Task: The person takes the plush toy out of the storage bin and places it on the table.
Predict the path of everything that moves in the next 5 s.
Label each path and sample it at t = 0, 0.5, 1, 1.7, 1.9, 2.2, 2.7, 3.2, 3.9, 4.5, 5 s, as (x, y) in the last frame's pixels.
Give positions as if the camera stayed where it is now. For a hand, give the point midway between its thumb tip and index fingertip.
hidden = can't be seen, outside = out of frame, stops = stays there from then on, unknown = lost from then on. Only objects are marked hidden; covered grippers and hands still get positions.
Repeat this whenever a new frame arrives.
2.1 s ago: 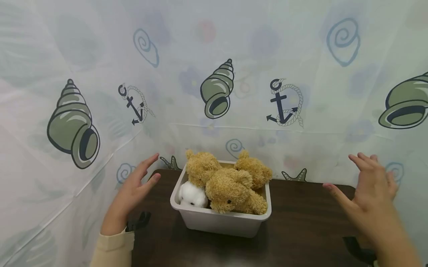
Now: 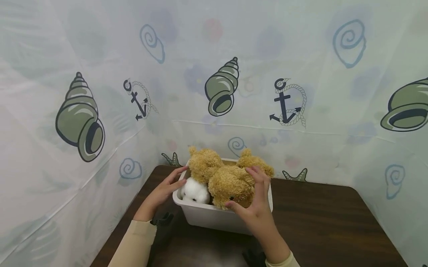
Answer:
tan teddy bear: (235, 190) (235, 190) (232, 190) (234, 188) (235, 186) (237, 186) (242, 185) (255, 184) (282, 180) (300, 179) (321, 177)
right hand: (230, 185) (214, 195) (226, 193) (230, 193) (233, 191) (234, 190) (240, 191) (263, 192) (302, 179) (322, 177) (348, 176)

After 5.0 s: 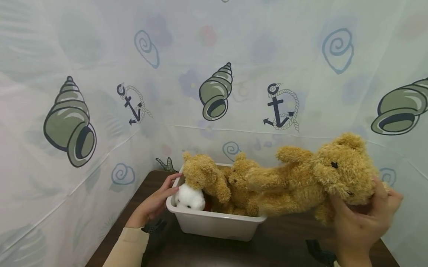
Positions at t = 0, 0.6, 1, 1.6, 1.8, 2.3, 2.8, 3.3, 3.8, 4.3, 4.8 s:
tan teddy bear: hidden hidden (347, 173) (343, 182) (341, 185) (338, 191) (341, 194) (342, 194) (340, 194) (336, 197) (332, 195)
right hand: (340, 178) (356, 176) (366, 175) (363, 179) (358, 180) (353, 183) (357, 186) (354, 186) (353, 184) (347, 189) (346, 190)

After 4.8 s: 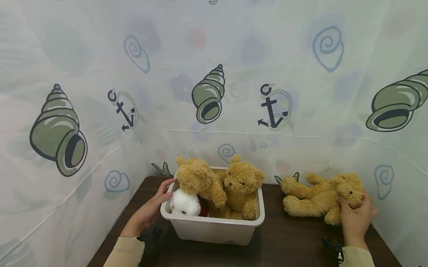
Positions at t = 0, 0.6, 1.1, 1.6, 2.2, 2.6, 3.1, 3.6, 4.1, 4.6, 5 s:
right hand: (344, 189) (348, 190) (349, 191) (350, 191) (352, 179) (317, 175) (279, 173) (257, 164) (241, 161) (234, 163) (232, 173)

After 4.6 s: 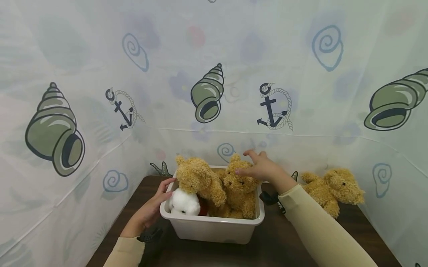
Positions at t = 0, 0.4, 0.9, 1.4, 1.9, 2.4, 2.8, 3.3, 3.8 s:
tan teddy bear: (240, 191) (239, 191) (239, 191) (238, 190) (241, 187) (243, 182) (248, 179) (257, 175) (284, 166)
right hand: (233, 163) (232, 172) (231, 176) (229, 173) (232, 169) (237, 165) (247, 164) (267, 163) (305, 163)

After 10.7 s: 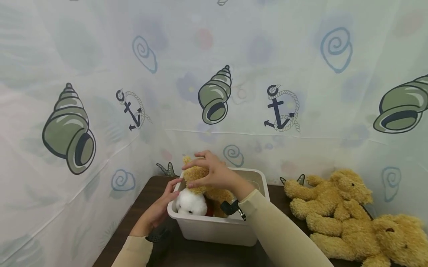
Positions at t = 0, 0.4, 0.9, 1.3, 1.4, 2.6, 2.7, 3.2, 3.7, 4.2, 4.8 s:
tan teddy bear: (205, 182) (206, 182) (212, 180) (215, 179) (215, 179) (228, 162) (234, 159) (255, 154) (297, 153) (318, 161) (299, 192)
right hand: (180, 178) (188, 183) (202, 177) (211, 169) (211, 169) (235, 152) (242, 149) (267, 149) (311, 147) (331, 150) (301, 168)

